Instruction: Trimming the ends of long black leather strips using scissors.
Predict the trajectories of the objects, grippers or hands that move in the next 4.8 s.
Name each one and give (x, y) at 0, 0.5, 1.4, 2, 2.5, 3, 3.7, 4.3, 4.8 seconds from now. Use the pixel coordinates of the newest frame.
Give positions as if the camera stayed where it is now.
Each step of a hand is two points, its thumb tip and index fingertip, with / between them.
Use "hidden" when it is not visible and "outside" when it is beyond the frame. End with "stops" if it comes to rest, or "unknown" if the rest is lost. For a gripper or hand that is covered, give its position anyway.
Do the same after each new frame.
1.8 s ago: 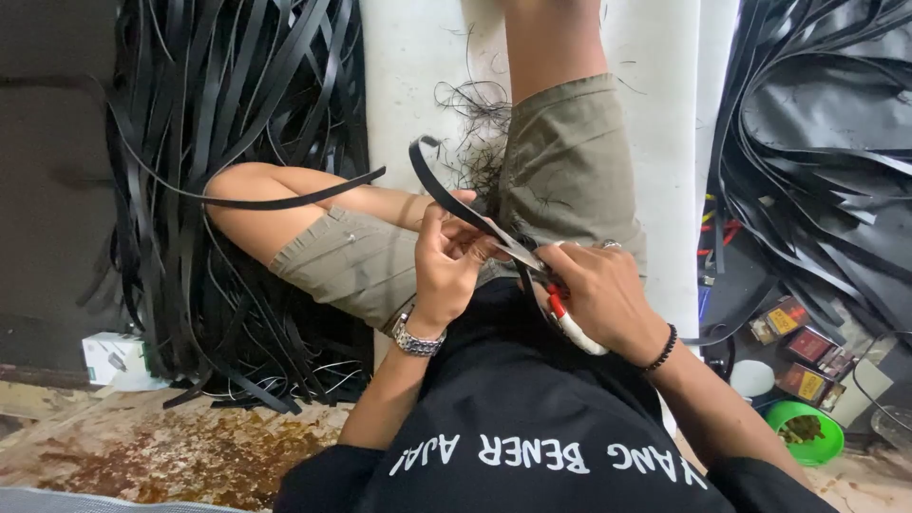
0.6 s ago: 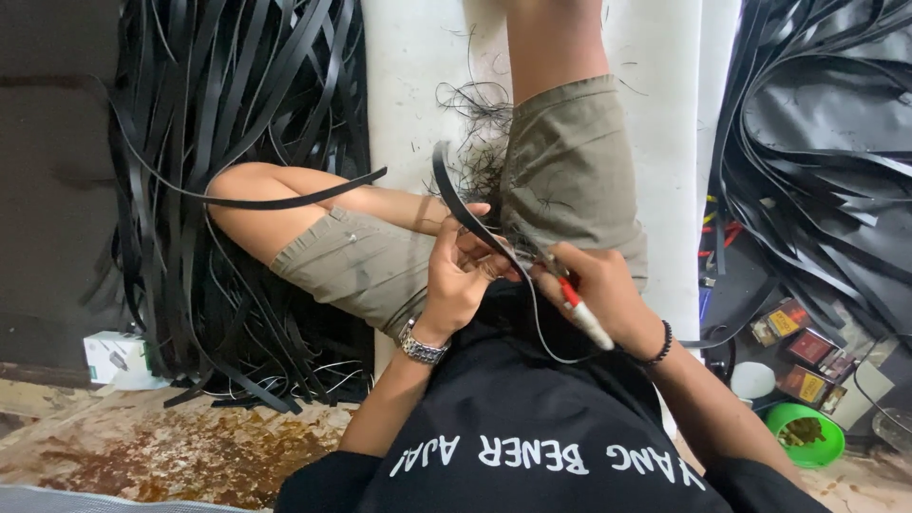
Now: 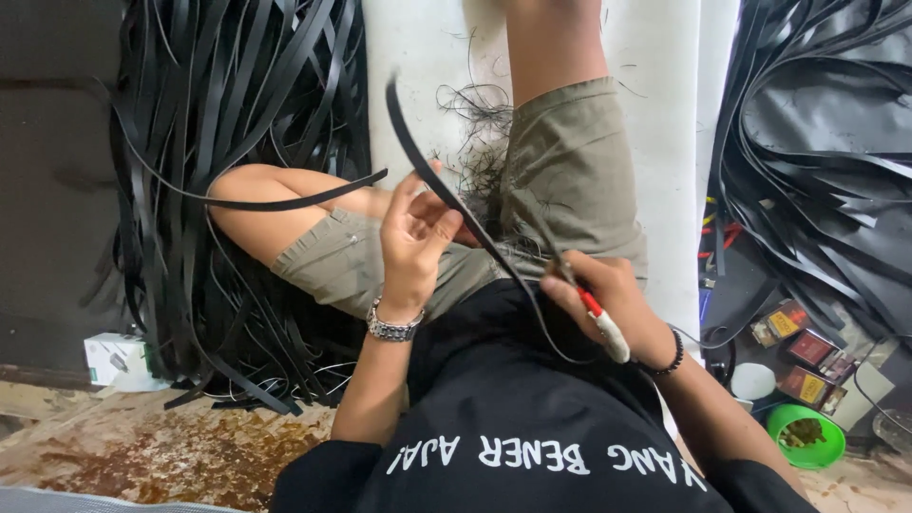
scissors with red and white handles: (577, 285) (537, 281) (540, 281) (552, 285) (569, 292) (539, 302) (594, 294) (539, 279) (546, 278)
long black leather strip: (506, 264) (506, 257) (509, 261) (515, 259) (506, 276) (509, 260) (525, 270) (511, 266) (517, 267)
left hand: (458, 211)/(432, 161) (479, 231)/(450, 186) (499, 249)/(474, 202) (506, 250)/(482, 202) (467, 218)/(456, 174) (492, 223)/(480, 209) (458, 201)/(448, 178) (490, 231)/(473, 212) (505, 237)/(484, 197)
right hand: (545, 283)/(554, 287) (526, 280)/(539, 273) (534, 278)/(542, 273) (522, 279)/(535, 282) (540, 287)/(541, 284) (509, 302)/(524, 299) (574, 293)/(583, 290) (531, 282)/(545, 277) (537, 277)/(553, 275)

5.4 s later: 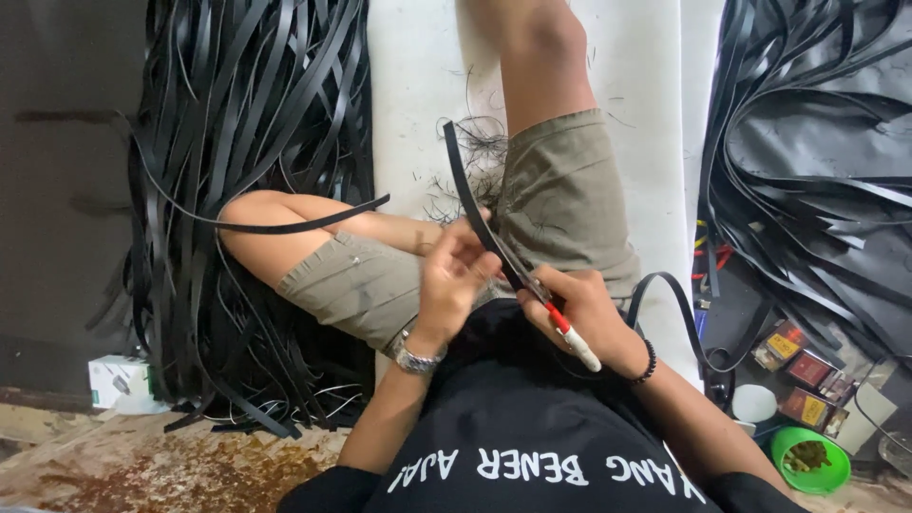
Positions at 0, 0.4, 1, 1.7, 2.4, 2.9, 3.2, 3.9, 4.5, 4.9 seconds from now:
scissors with red and white handles: (550, 308) (551, 306) (536, 293) (542, 302) (532, 294) (537, 287) (554, 284) (535, 290) (540, 286) (546, 297)
long black leather strip: (514, 278) (510, 288) (512, 288) (509, 278) (517, 310) (529, 321) (537, 332) (536, 341) (545, 346) (545, 353)
left hand: (499, 256)/(483, 213) (456, 232)/(430, 188) (489, 253)/(465, 208) (490, 256)/(473, 213) (469, 247)/(447, 206) (496, 259)/(478, 215) (501, 264)/(484, 217) (481, 249)/(462, 210) (498, 261)/(482, 213) (482, 250)/(468, 208)
right hand: (519, 296)/(535, 304) (537, 305)/(551, 297) (529, 292)/(539, 291) (513, 295)/(529, 303) (520, 294)/(537, 294) (534, 283)/(543, 285) (524, 274)/(538, 288) (528, 293)/(540, 289) (534, 281)/(544, 284) (518, 286)/(534, 296)

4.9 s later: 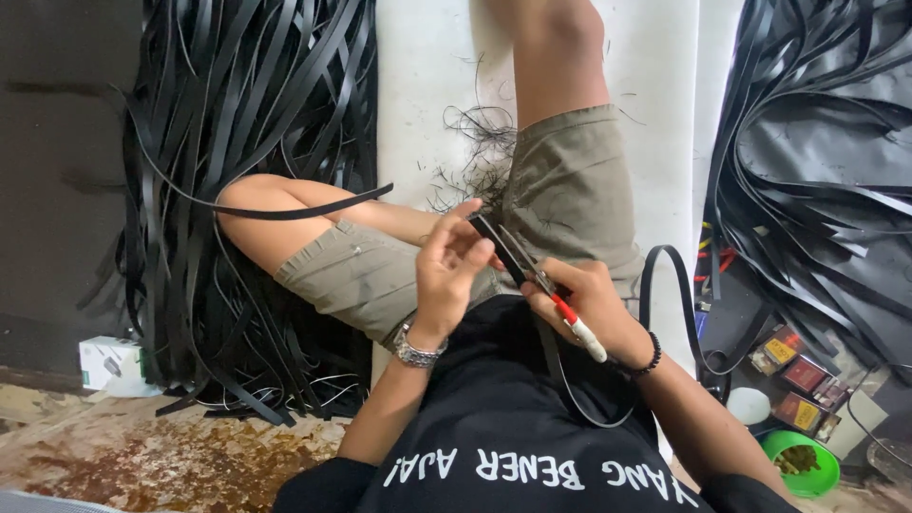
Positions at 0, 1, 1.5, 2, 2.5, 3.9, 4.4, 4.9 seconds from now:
scissors with red and white handles: (554, 296) (546, 288) (549, 290) (550, 289) (578, 246) stops
long black leather strip: (551, 353) (549, 354) (547, 356) (543, 360) (551, 343) (138, 377) hidden hidden
left hand: (491, 246)/(478, 202) (499, 255)/(491, 232) (498, 258)/(502, 235) (501, 260)/(506, 234) (455, 230)/(466, 224) (46, 455)/(38, 463) (154, 215)/(155, 211) (620, 63)/(640, 60)
right hand: (526, 285)/(542, 295) (543, 283)/(548, 283) (542, 289)/(551, 286) (542, 284)/(553, 285) (571, 258)/(593, 221) unknown

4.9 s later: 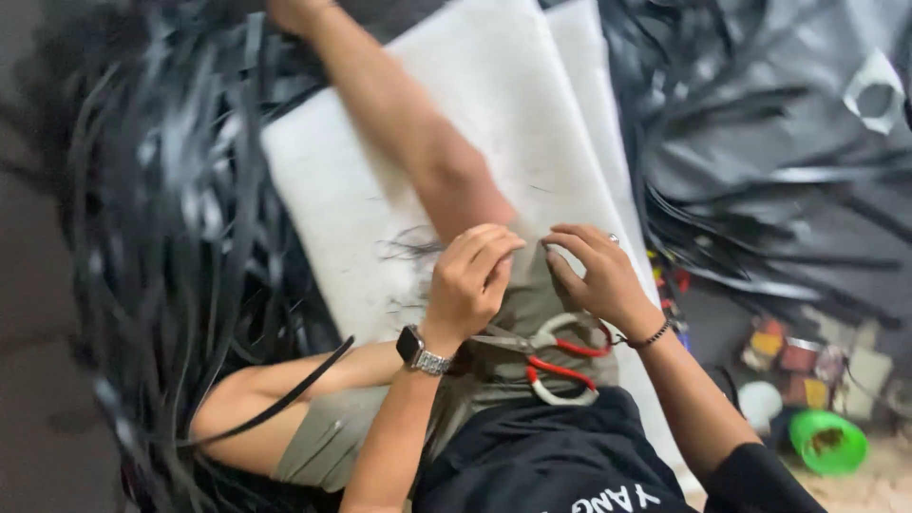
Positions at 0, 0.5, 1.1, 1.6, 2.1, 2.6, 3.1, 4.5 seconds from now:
scissors with red and white handles: (539, 352) (539, 352) (539, 352) (539, 352) (539, 352) (525, 359) (533, 358) (508, 438)
long black leather strip: hidden (635, 242) (519, 229) (430, 236) (381, 320) (364, 367) (354, 384) (367, 374)
left hand: (506, 249)/(521, 242) (589, 256)/(596, 235) (493, 140)/(497, 151) unknown
right hand: (552, 256)/(544, 236) (633, 246)/(637, 238) (562, 311)/(552, 305) (495, 367)/(462, 353) (426, 372)/(424, 383) (521, 403)/(520, 366) (535, 398)/(531, 351) (488, 471)/(493, 440)

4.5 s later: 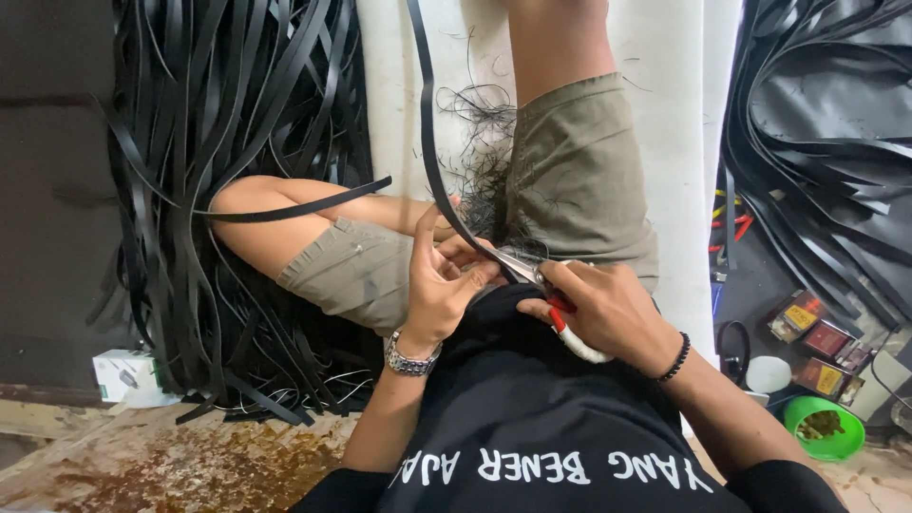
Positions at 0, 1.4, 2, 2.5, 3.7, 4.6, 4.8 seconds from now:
long black leather strip: (432, 164) (421, 163) (431, 165) (435, 163) (445, 174) (458, 179) (457, 178)
left hand: (496, 266)/(452, 198) (483, 246)/(432, 182) (499, 254)/(452, 194) (506, 259)/(462, 201) (501, 249)/(469, 200) (514, 259)/(478, 205) (513, 258)/(477, 206)
right hand: (527, 306)/(541, 277) (546, 308)/(546, 282) (549, 303)/(555, 294) (548, 302)/(557, 293) (547, 295)/(560, 290) (548, 285)/(561, 281) (549, 287)/(560, 283)

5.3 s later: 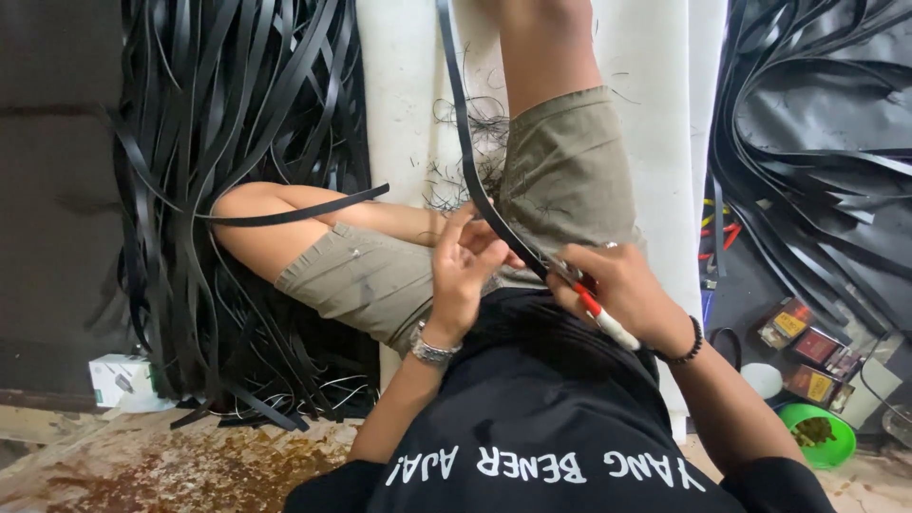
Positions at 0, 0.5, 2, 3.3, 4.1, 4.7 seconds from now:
scissors with red and white handles: (580, 292) (578, 309) (581, 295) (555, 298) (573, 284) (587, 312)
long black leather strip: (476, 191) (442, 194) (487, 206) (453, 203) (451, 206) (494, 214)
left hand: (504, 246)/(482, 200) (484, 241)/(457, 203) (522, 270)/(500, 225) (499, 253)/(468, 214) (494, 244)/(454, 202) (521, 269)/(504, 230)
right hand: (550, 282)/(556, 276) (566, 317)/(578, 295) (549, 284)/(567, 297) (549, 294)/(561, 291) (539, 280)/(553, 278) (559, 305)/(561, 295)

